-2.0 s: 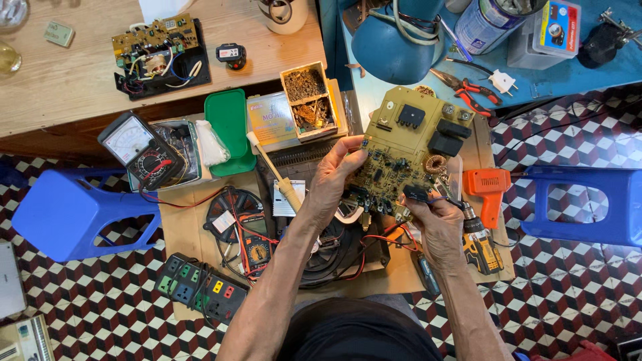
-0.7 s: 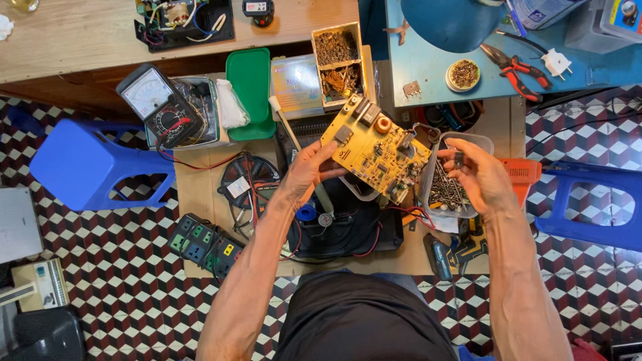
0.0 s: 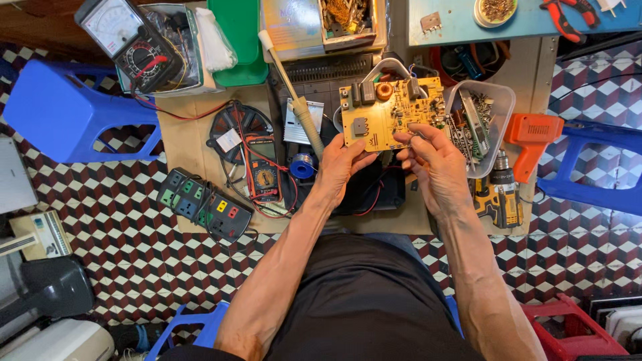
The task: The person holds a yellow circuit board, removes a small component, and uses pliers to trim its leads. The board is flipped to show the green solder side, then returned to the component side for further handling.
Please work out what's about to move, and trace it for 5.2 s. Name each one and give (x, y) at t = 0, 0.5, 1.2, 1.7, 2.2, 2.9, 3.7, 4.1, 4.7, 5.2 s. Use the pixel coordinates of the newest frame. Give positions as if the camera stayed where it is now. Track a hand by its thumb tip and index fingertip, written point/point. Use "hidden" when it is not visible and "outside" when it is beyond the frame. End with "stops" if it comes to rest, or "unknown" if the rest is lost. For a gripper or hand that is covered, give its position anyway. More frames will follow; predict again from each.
small black transistor: (410, 135) (394, 134) (380, 137) (369, 139) (383, 152) (396, 128) (389, 125) (385, 126) (377, 126) (370, 129)
left hand: (361, 140)/(364, 133) (355, 140)/(362, 133) (354, 139)/(366, 133) (357, 138)/(369, 133) (355, 137)/(368, 133) (367, 125)/(377, 124) (374, 123)/(382, 125) (368, 124)/(380, 122) (359, 124)/(373, 120) (356, 124)/(369, 121)
right hand: (418, 138)/(412, 127) (395, 138)/(392, 125) (379, 155)/(367, 130) (373, 145)/(373, 134) (385, 140)/(388, 135) (398, 141)/(398, 123) (395, 140)/(392, 119) (391, 141)/(389, 119) (384, 138)/(381, 118) (379, 138)/(373, 120)

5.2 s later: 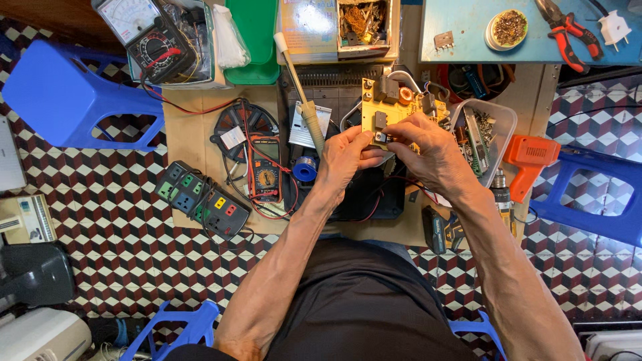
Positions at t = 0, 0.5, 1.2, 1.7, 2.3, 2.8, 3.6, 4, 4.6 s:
yellow circuit board: (404, 117) (404, 117) (401, 121) (400, 122) (440, 101) (495, 39) (502, 34) (502, 34) (471, 52)
small black transistor: (382, 137) (377, 137) (368, 140) (364, 140) (385, 118) (447, 43) (459, 32) (461, 39) (421, 70)
left hand: (368, 131)/(381, 130) (363, 132)/(377, 132) (367, 136)/(367, 136) (362, 137)/(363, 137) (381, 116)/(373, 103) (442, 65)/(441, 25) (463, 42)/(477, 19) (448, 50)/(439, 24) (421, 91)/(410, 67)
right hand: (390, 148)/(387, 129) (390, 148)/(386, 121) (422, 155)/(423, 146) (440, 137)/(428, 128) (472, 133)/(468, 115) (534, 61)/(520, 49) (536, 42)/(522, 36) (540, 50)/(521, 42) (510, 73)/(498, 58)

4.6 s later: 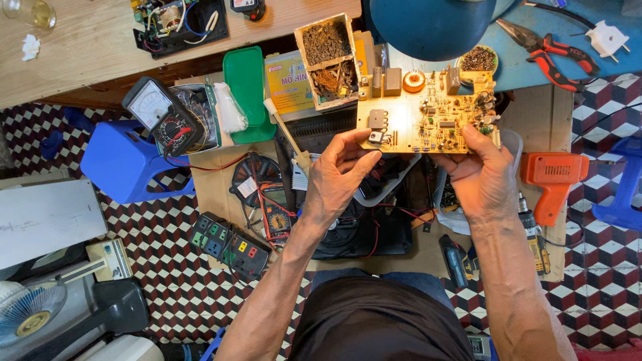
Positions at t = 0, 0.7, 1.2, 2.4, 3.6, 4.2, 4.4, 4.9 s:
yellow circuit board: (426, 112) (422, 117) (412, 136) (404, 133) (413, 154) (409, 160) stops
small black transistor: (376, 136) (373, 145) (354, 160) (353, 159) (348, 180) (344, 184) stops
left hand: (376, 158)/(368, 132) (371, 160)/(364, 141) (368, 178)/(346, 156) (365, 168)/(342, 154) (360, 191)/(336, 178) (356, 191)/(330, 180) stops
right hand: (471, 130)/(463, 110) (463, 144)/(455, 124) (436, 170)/(426, 145) (435, 170)/(427, 150) (429, 193)/(417, 164) (426, 199)/(416, 170) stops

